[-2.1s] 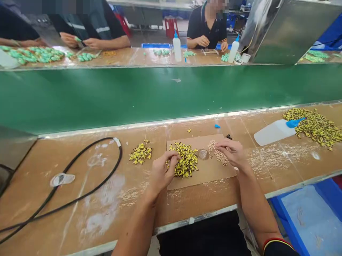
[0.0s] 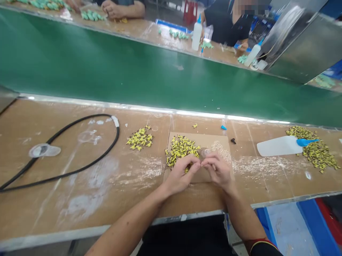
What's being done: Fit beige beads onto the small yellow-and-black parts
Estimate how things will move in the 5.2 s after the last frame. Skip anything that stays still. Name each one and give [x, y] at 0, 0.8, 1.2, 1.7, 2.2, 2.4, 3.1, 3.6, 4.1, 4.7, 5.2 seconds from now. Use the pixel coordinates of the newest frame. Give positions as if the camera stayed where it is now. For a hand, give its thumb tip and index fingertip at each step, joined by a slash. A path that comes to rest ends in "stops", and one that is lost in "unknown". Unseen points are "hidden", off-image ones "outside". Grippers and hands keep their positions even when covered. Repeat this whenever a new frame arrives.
small yellow-and-black part: hidden [180, 145] [184, 147] [197, 161] [197, 161] [199, 162] [201, 162] [200, 161] [200, 161] [161, 137] hidden
beige bead: hidden [209, 152] [209, 152] [209, 158] [207, 160] [206, 162] [202, 162] [201, 161] hidden hidden hidden
left hand: [199, 164]/[199, 168] [182, 145]/[181, 143] [188, 149]/[185, 146] [200, 160]/[196, 158] [201, 161]/[196, 157] [202, 163]/[197, 156] [203, 163]/[199, 157] [199, 163]/[197, 157] [197, 164]/[196, 158] [161, 139]/[158, 136] [139, 140]/[137, 140]
right hand: [207, 164]/[203, 166] [211, 152]/[208, 154] [211, 151]/[208, 154] [209, 158]/[207, 159] [208, 160]/[207, 161] [207, 162]/[206, 163] [203, 162]/[202, 164] [202, 161]/[201, 163] [201, 162]/[201, 165] [224, 152]/[222, 149] [227, 145]/[225, 145]

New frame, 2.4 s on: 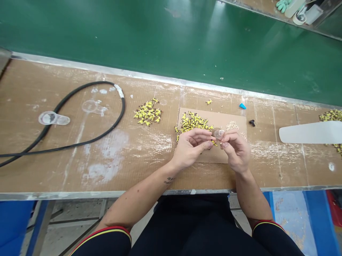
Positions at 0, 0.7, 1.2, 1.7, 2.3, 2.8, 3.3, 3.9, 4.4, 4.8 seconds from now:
small yellow-and-black part: [213, 142] [215, 143] [214, 142] [214, 142] [170, 110] hidden hidden hidden hidden hidden
left hand: [217, 144]/[211, 135] [219, 145]/[213, 137] [213, 144]/[211, 137] [210, 145]/[211, 138] [169, 113]/[166, 108] [146, 112]/[144, 112] [145, 105]/[145, 106] [184, 120]/[184, 112] [185, 119]/[188, 116] [190, 128]/[192, 118]
right hand: [222, 143]/[221, 145] [217, 143]/[216, 145] [216, 142]/[215, 144] [215, 143]/[214, 146] [243, 134]/[241, 131] [244, 126]/[240, 126] [234, 126]/[232, 129] [236, 125]/[233, 127] [244, 118]/[238, 118] [245, 117]/[243, 117]

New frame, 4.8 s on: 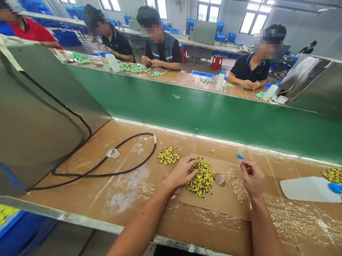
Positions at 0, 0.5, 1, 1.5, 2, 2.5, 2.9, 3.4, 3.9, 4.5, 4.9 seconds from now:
beige bead: hidden hidden hidden hidden hidden hidden [229, 173] hidden hidden hidden [220, 180]
left hand: [198, 170]/[200, 162] [207, 175]/[207, 162] [202, 162]/[206, 160] [197, 159]/[202, 161] [195, 161]/[198, 162] [199, 162]/[203, 165] [214, 176]/[219, 177] [221, 181]/[221, 187] [220, 182]/[217, 187] [220, 182]/[216, 189] [221, 181]/[219, 184]
right hand: [242, 165]/[241, 165] [240, 165]/[239, 166] [244, 164]/[239, 161] [246, 163]/[240, 162] [242, 164]/[237, 164] [241, 167]/[237, 167] [232, 174]/[230, 175] [220, 183]/[217, 183] [221, 182]/[218, 183] [220, 185]/[216, 184] [221, 182]/[218, 182]

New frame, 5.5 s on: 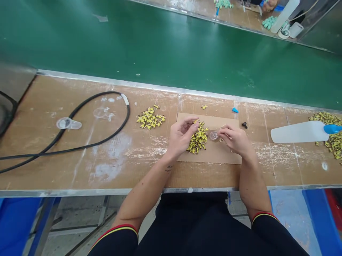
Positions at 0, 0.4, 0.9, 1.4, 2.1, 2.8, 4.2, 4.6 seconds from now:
small yellow-and-black part: [198, 122] [197, 123] [197, 125] [209, 134] [212, 138] stops
left hand: [200, 124]/[198, 119] [200, 124]/[198, 119] [199, 122]/[197, 120] [213, 135]/[213, 132] [213, 138]/[216, 135] [211, 138]/[217, 138] [211, 142]/[210, 124] [210, 142]/[211, 125]
right hand: [219, 133]/[217, 136] [217, 133]/[215, 136] [217, 133]/[215, 136] [218, 136]/[217, 137] [215, 138]/[214, 140] [214, 139]/[214, 142] [212, 140]/[214, 144] [210, 141]/[213, 144]

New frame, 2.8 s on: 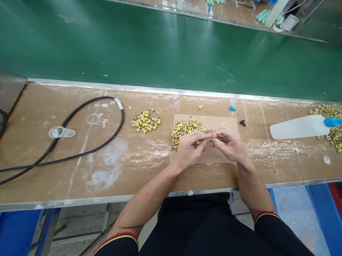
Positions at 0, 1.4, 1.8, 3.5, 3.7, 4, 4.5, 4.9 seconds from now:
beige bead: hidden hidden hidden hidden hidden hidden [229, 132] [220, 140]
left hand: [209, 139]/[214, 139] [208, 143]/[206, 124] [208, 143]/[208, 126] unknown
right hand: [212, 140]/[212, 142] [209, 141]/[212, 145] [208, 142]/[211, 145] [227, 131]/[224, 131] [229, 132]/[226, 132] [229, 133]/[230, 134] [229, 133]/[230, 126] [219, 140]/[228, 126]

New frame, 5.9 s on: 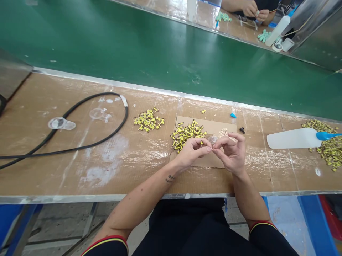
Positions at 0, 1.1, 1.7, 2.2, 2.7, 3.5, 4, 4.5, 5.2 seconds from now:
small yellow-and-black part: [201, 144] [193, 130] [196, 132] [202, 135] [210, 140] [213, 145] [213, 145] [212, 144] [155, 111]
beige bead: [212, 149] [217, 138] [216, 138] [219, 138] [217, 144] [214, 144] hidden hidden hidden
left hand: [215, 149]/[210, 152] [196, 131]/[190, 129] [200, 135]/[191, 134] [204, 136]/[195, 138] [215, 145]/[210, 139] [218, 147]/[211, 147] [217, 146]/[212, 146] [211, 147]/[214, 147] [158, 119]/[159, 114]
right hand: [214, 150]/[227, 137] [216, 138]/[225, 134] [216, 138]/[224, 134] [219, 139]/[231, 135] [218, 144]/[231, 138] [215, 144]/[227, 139] [214, 143]/[226, 138] [213, 144]/[224, 140] [237, 131]/[241, 130]

